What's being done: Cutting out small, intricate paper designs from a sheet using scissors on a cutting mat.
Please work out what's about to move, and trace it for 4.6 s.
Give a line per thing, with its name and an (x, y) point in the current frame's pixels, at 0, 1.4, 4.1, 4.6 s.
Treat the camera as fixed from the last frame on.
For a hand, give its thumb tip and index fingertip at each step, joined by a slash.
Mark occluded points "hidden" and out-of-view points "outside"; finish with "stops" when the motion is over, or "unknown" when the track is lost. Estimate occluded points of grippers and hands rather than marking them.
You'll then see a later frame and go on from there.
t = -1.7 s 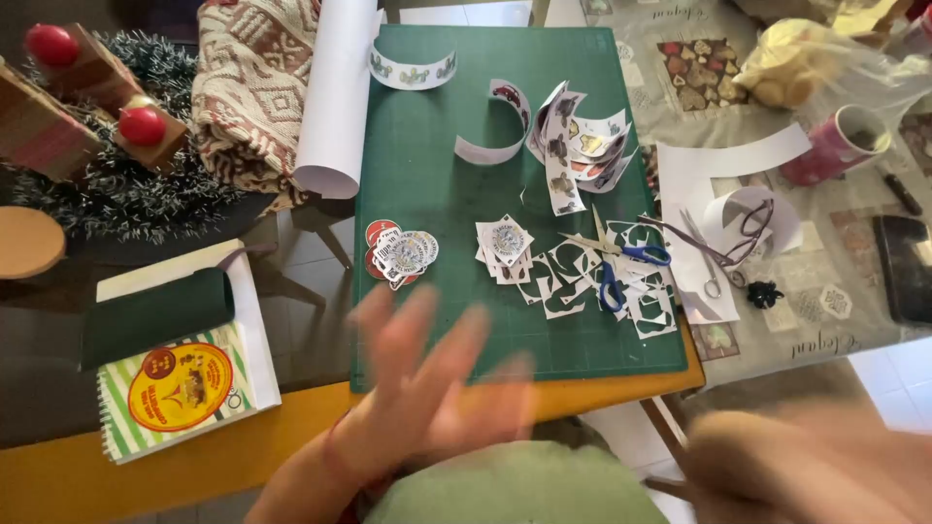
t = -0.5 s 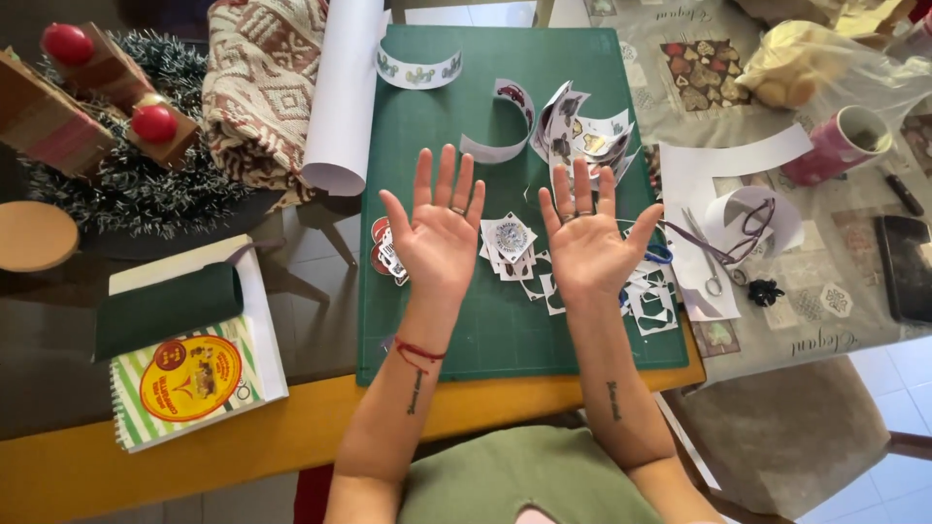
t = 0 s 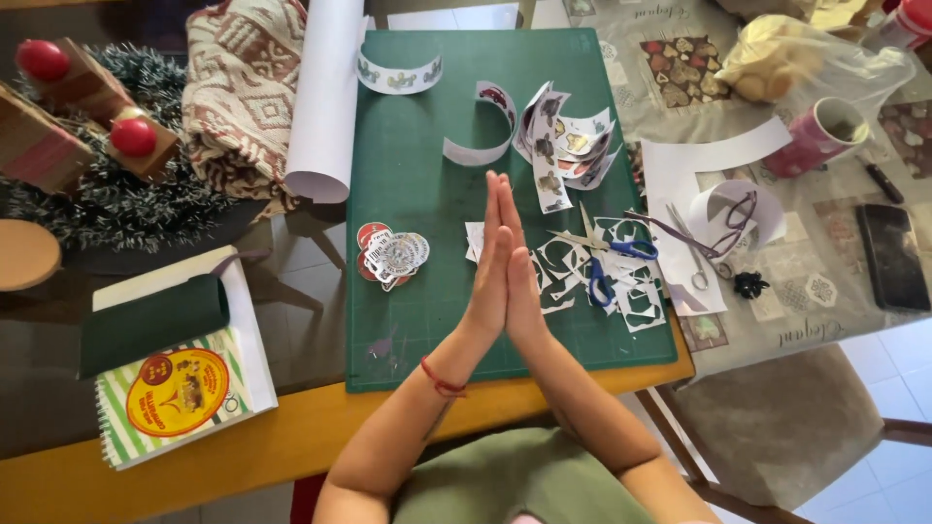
left hand: (469, 213)/(456, 152) (486, 243)/(482, 222) unknown
right hand: (507, 236)/(504, 179) (707, 261)/(700, 240) (376, 20)/(370, 48) unknown

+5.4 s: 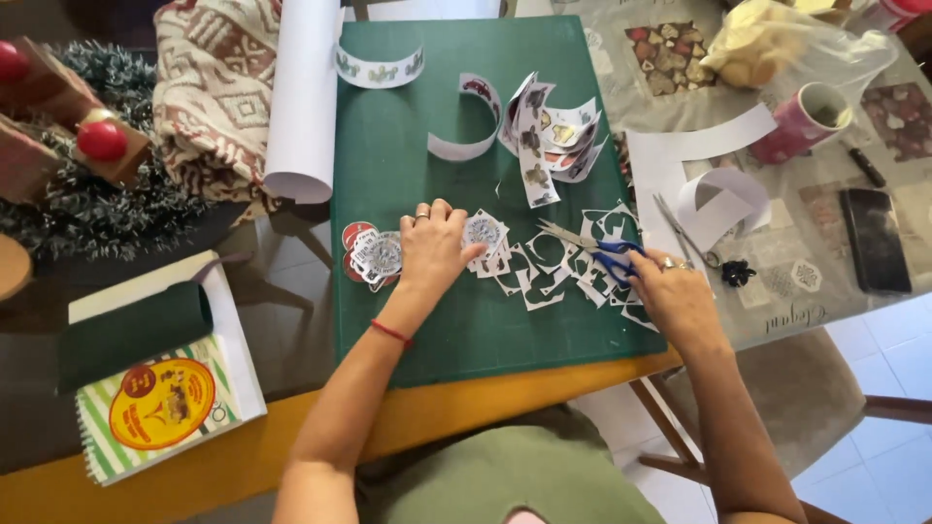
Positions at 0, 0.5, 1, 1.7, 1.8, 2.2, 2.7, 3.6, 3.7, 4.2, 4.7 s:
blue-handled scissors: (597, 249) (602, 249) (612, 236) (595, 246) (603, 240) (559, 194) (534, 171) (499, 207) (502, 206) (506, 211) (492, 206)
paper sticker with round lettered design: (484, 231) (476, 220) (469, 214) (455, 232) (455, 232) (470, 220) (481, 210) (458, 154) (467, 160) (469, 164) (454, 170)
left hand: (479, 254)/(460, 220) (466, 223)/(460, 215) (465, 214)/(458, 196) (253, 174)/(251, 168) unknown
right hand: (633, 280)/(632, 252) (633, 267)/(623, 244) (637, 269)/(641, 228) (604, 277)/(610, 240) (603, 278)/(611, 240) (538, 219)/(543, 186) (515, 199)/(521, 179) (491, 246)/(488, 219) (493, 243)/(491, 218) (500, 251)/(492, 228) (478, 255)/(474, 230)

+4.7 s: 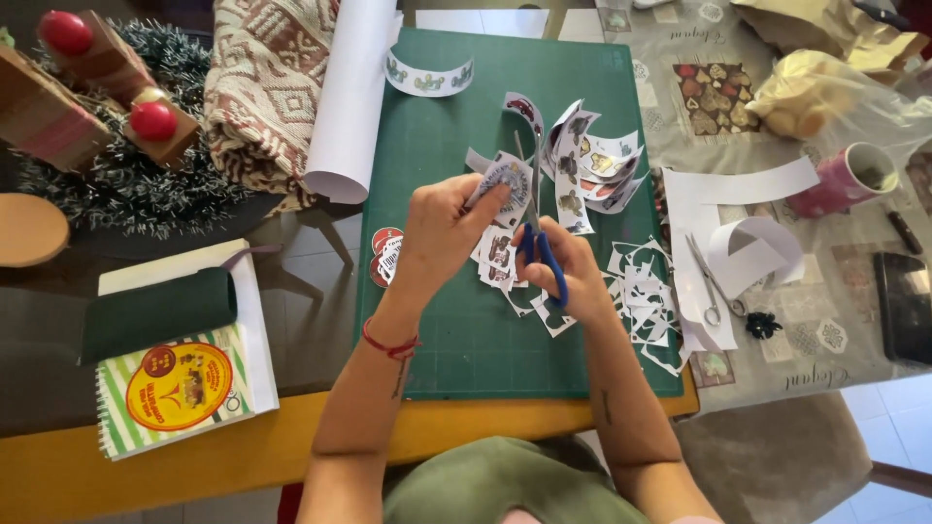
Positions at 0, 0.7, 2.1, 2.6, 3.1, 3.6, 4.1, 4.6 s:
paper sticker with round lettered design: (504, 188) (509, 200) (523, 191) (526, 195) (516, 194) (515, 199) stops
left hand: (503, 191)/(481, 223) (509, 205)/(475, 232) (527, 196)/(519, 214) (526, 194)/(512, 224) (517, 193)/(500, 225) (516, 201)/(492, 231) (523, 209)/(495, 236) (523, 209)/(499, 238)

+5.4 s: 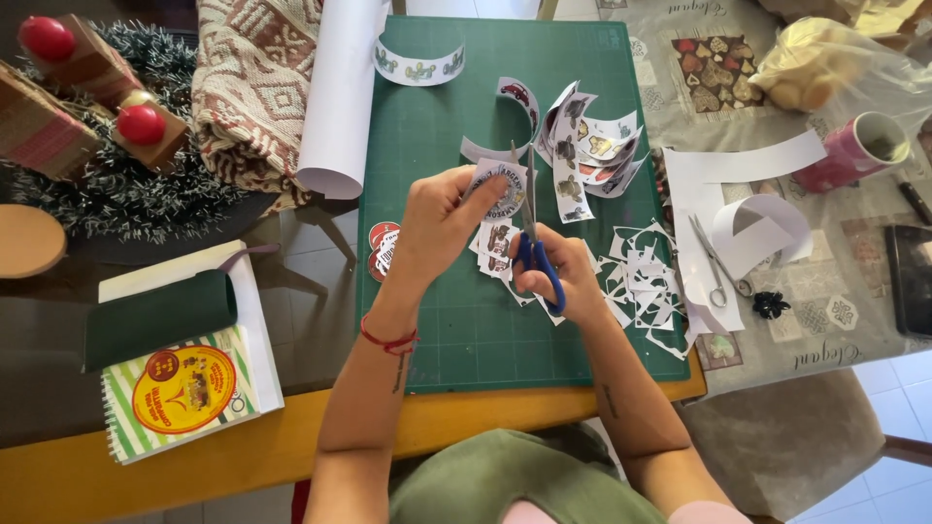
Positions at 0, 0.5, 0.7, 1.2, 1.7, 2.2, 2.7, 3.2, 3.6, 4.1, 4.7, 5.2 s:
paper sticker with round lettered design: (499, 191) (502, 196) (500, 195) (494, 199) (508, 185) (514, 181) (511, 184) (505, 192) (500, 197) (498, 199) (510, 200) (521, 207)
left hand: (507, 183)/(481, 222) (507, 188)/(470, 224) (505, 186)/(469, 222) (499, 193)/(459, 225) (523, 212)/(498, 223) (512, 179)/(497, 219) (511, 180)/(492, 222) (501, 189)/(481, 225) (498, 194)/(475, 228) (496, 196)/(471, 230) (517, 197)/(479, 230) (528, 204)/(492, 233)

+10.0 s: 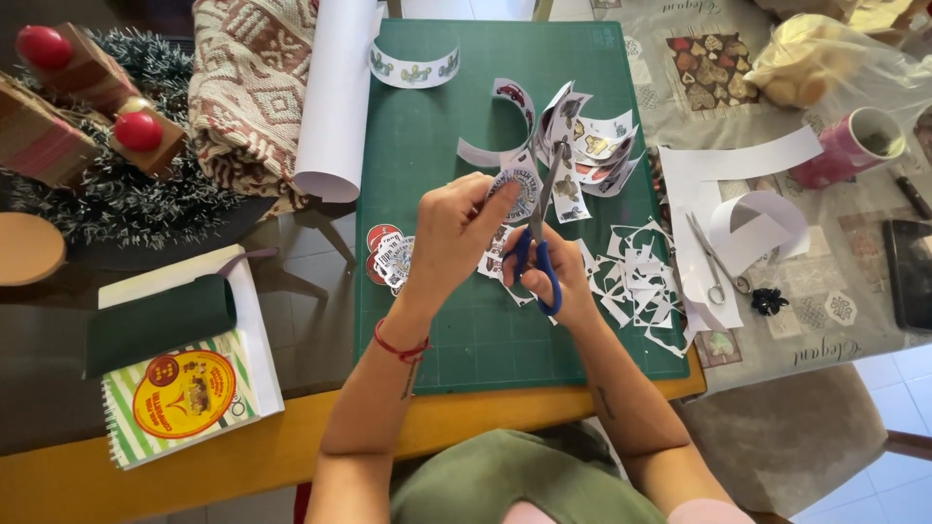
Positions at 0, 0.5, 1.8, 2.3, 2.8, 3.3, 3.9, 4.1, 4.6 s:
paper sticker with round lettered design: (515, 189) (511, 190) (497, 202) (499, 196) (501, 202) (496, 201) (492, 198) (511, 189) (510, 200)
left hand: (514, 186)/(493, 225) (511, 185)/(480, 227) (498, 198)/(465, 231) (500, 180)/(485, 216) (507, 187)/(492, 218) (498, 188)/(491, 211) (499, 192)/(494, 204) (515, 210)/(504, 213) (514, 194)/(493, 225)

